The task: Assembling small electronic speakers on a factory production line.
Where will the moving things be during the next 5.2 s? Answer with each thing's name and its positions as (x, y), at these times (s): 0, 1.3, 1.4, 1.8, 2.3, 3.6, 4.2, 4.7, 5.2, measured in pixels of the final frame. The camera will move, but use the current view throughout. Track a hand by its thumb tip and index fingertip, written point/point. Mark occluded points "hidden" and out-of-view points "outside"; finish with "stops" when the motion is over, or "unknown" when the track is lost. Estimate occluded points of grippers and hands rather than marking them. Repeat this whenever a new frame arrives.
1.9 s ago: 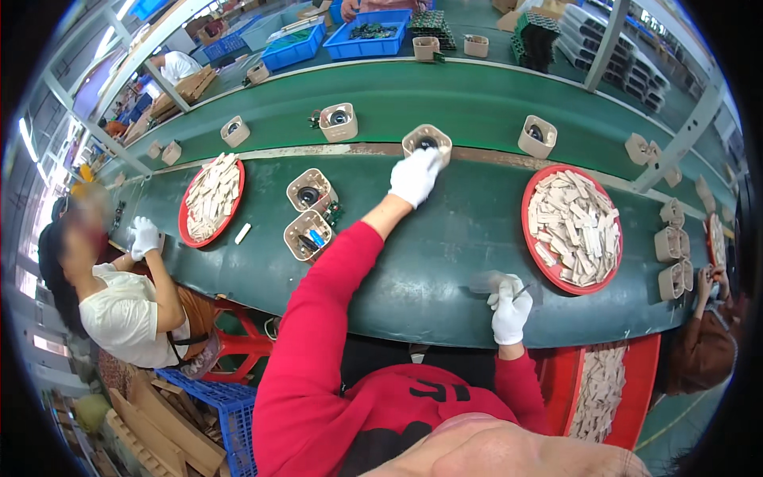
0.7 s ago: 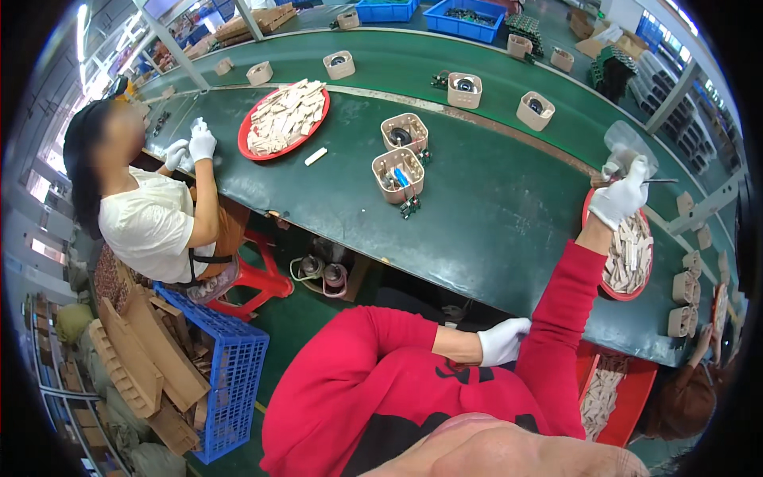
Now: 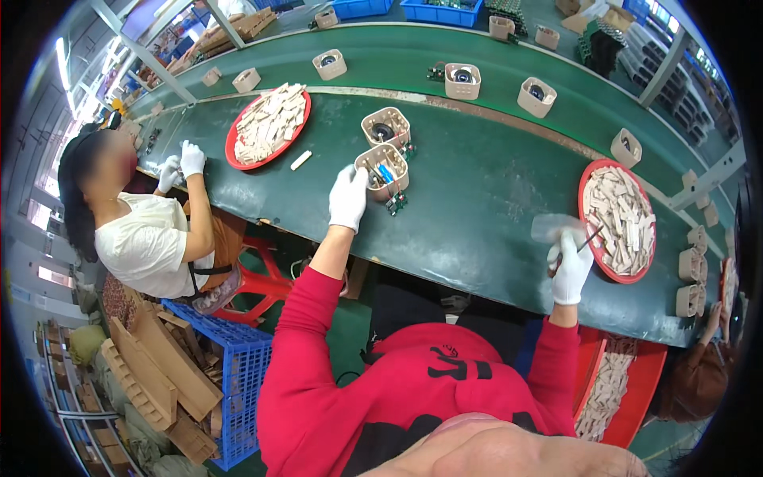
beige speaker housing: (381, 172) (503, 246) (503, 246) (504, 248) (496, 248) (500, 250) (499, 259) stops
metal tweezers: (588, 240) hidden hidden hidden (518, 235) (522, 239) (522, 246) (516, 241) (517, 241)
clear plastic sheet: (554, 229) hidden hidden (514, 274) stops
left hand: (362, 171)/(352, 165) (468, 240)/(476, 202) (472, 236)/(482, 205) (472, 240)/(492, 232) (455, 244)/(469, 226) (489, 276)/(491, 266) (486, 284)/(485, 272) (485, 276)/(488, 269) (484, 275)/(490, 272)
right hand: (567, 230)/(559, 235) (509, 277)/(508, 259) (505, 278)/(506, 256) (533, 245)/(538, 229) (516, 243)/(521, 232) (517, 246)/(518, 234) (517, 252)/(519, 242) (516, 251)/(517, 240) unknown

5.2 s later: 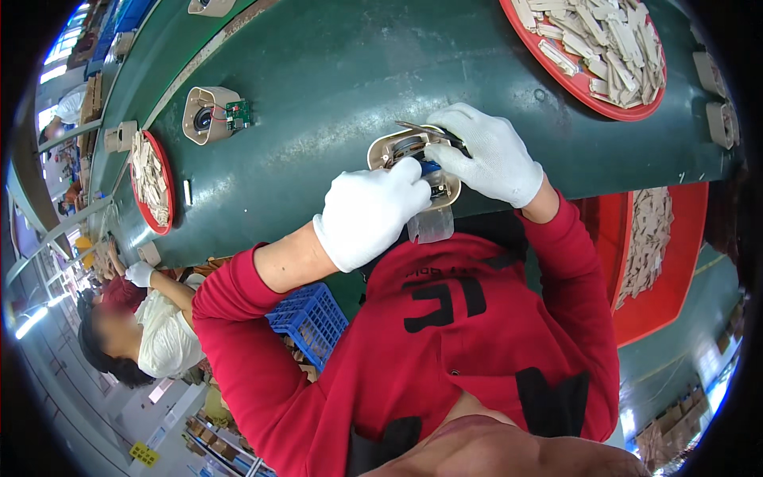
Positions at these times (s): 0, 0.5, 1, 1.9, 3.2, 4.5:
beige speaker housing: (414, 169) (410, 174) (403, 188) (376, 196) (420, 176) (394, 194)
metal tweezers: (434, 125) (435, 123) (442, 121) (456, 132) (560, 18) hidden
left hand: (409, 200)/(414, 194) (418, 195)/(424, 188) (403, 226)/(406, 179) (431, 209)/(406, 190) (424, 191)/(399, 186) (439, 195)/(415, 181)

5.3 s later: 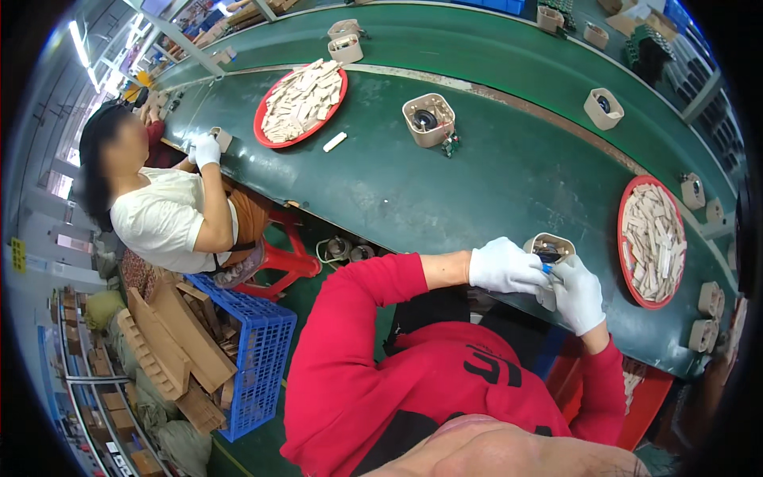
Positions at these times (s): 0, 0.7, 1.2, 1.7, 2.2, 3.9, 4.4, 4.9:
beige speaker housing: (548, 259) (579, 262) (583, 183) (588, 72) stops
beige speaker housing: (429, 119) (429, 119) (429, 119) (429, 119) (426, 120) (470, 143) stops
beige speaker housing: (345, 49) (345, 49) (345, 49) (345, 49) (345, 49) (448, 40) (489, 37) (498, 30)
metal tweezers: hidden hidden hidden (584, 282) (593, 280) (595, 270) stops
left hand: (533, 291)/(545, 282) (526, 286)/(530, 278) (542, 198)/(547, 191) (530, 109)/(529, 81) (421, 120)/(417, 105) (429, 40)/(425, 50) (462, 47)/(452, 40) (439, 55)/(444, 54)
right hand: (556, 279)/(554, 273) (542, 294)/(544, 282) (579, 280)/(580, 274) (575, 276)/(576, 272) (582, 276)/(580, 276) stops

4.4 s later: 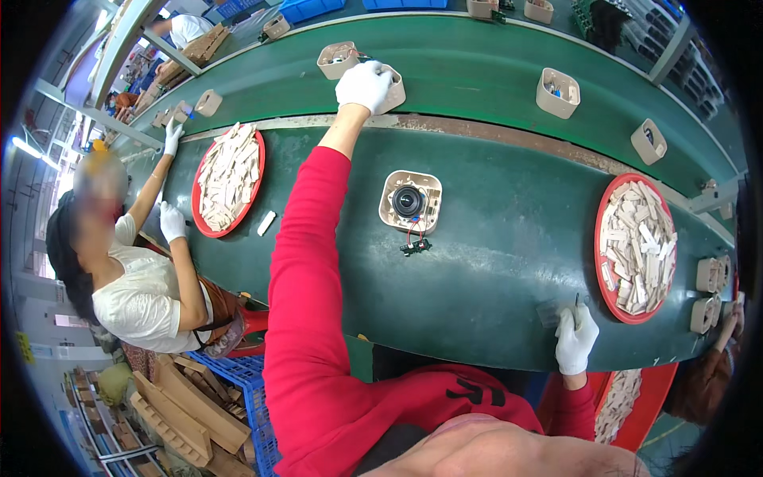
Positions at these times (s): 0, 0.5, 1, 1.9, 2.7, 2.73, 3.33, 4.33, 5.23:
beige speaker housing: (410, 202) (410, 202) (410, 202) (410, 202) (410, 202) (410, 202) (397, 199) (392, 256) (392, 256)
beige speaker housing: (337, 58) (337, 58) (361, 56) (507, 309) (531, 353) (528, 358) (519, 360) (533, 350) (530, 343)
beige speaker housing: (385, 89) (386, 88) (534, 237) (534, 237) (534, 237) (534, 237) (534, 237) hidden hidden
metal tweezers: (577, 303) (578, 300) (577, 302) (587, 298) (587, 335) (585, 338) hidden (528, 296) (528, 295)
clear plastic sheet: (550, 314) (550, 311) (550, 312) (557, 312) (556, 330) (553, 333) hidden (510, 361) (510, 361)
left hand: (389, 70)/(378, 63) (365, 87)/(371, 82) (369, 64)/(372, 58) (476, 306)/(477, 300) (501, 282)/(512, 266) (506, 283)/(520, 270) (445, 185)/(442, 162) (456, 333)/(464, 315) (444, 341)/(469, 304)
right hand: (567, 310)/(564, 315) (568, 308)/(563, 314) (568, 310)/(563, 316) (574, 303)/(568, 309) (568, 323)/(567, 316) (567, 326)/(566, 318) (509, 361)/(510, 338) (530, 303)/(528, 288) (531, 302)/(529, 288)

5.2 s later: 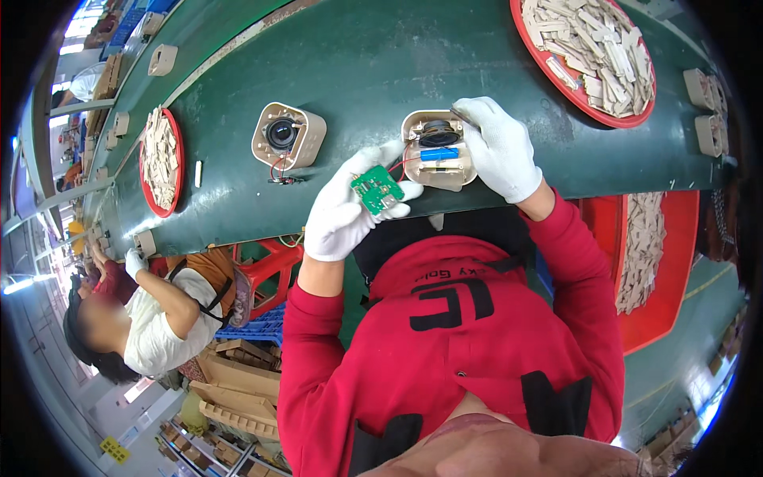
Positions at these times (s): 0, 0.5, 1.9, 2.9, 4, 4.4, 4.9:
beige speaker housing: (438, 149) (444, 142) (443, 134) (428, 148) (457, 145) (463, 145) (446, 148)
metal tweezers: (463, 117) (459, 117) (455, 121) (467, 111) (525, 101) (539, 23) hidden
left hand: (350, 192)/(382, 145) (428, 184)/(429, 169) (428, 181)/(433, 177) (423, 191)/(417, 170) (457, 181)/(434, 170) (450, 173)/(436, 163) (461, 174)/(441, 163)
right hand: (470, 123)/(460, 108) (469, 125)/(458, 109) (466, 130)/(457, 115) (475, 118)/(462, 105) (490, 100)/(471, 128) (551, 30)/(545, 23) (572, 49)/(574, 43)

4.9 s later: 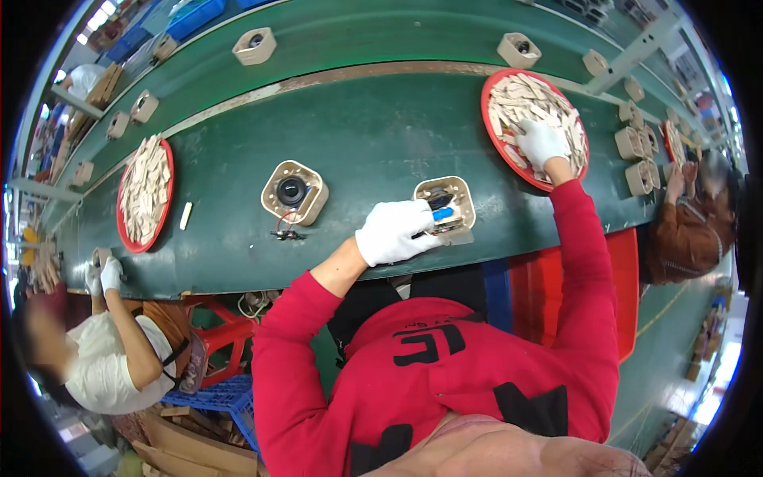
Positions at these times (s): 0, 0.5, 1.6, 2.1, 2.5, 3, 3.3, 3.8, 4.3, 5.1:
beige speaker housing: (294, 193) (294, 193) (294, 193) (294, 193) (294, 193) (295, 189) (376, 205) (426, 214) stops
beige speaker housing: (444, 207) (441, 206) (447, 205) (432, 93) (436, 29) stops
metal tweezers: hidden hidden hidden hidden (506, 215) (513, 203) hidden hidden hidden (444, 198)
clear plastic sheet: (458, 237) (458, 237) hidden (484, 204) (479, 201) (473, 213) (468, 221) (460, 236) (430, 242) (421, 240)
left hand: (436, 239)/(421, 231) (433, 240)/(417, 228) (424, 241)/(435, 228) (428, 121)/(430, 113) (436, 86)/(440, 68) (264, 176)/(260, 162) (363, 188)/(370, 171) (379, 241)/(364, 209) (382, 239)/(382, 208) (385, 221)/(386, 211)
right hand: (520, 135)/(522, 130) (464, 203)/(457, 183) (454, 242)/(453, 227) (498, 206)/(490, 200) (487, 204)/(482, 209) (494, 192)/(486, 189) (493, 192)/(485, 186) (465, 233)/(458, 225) (442, 257)/(433, 226) (444, 201)/(439, 184)

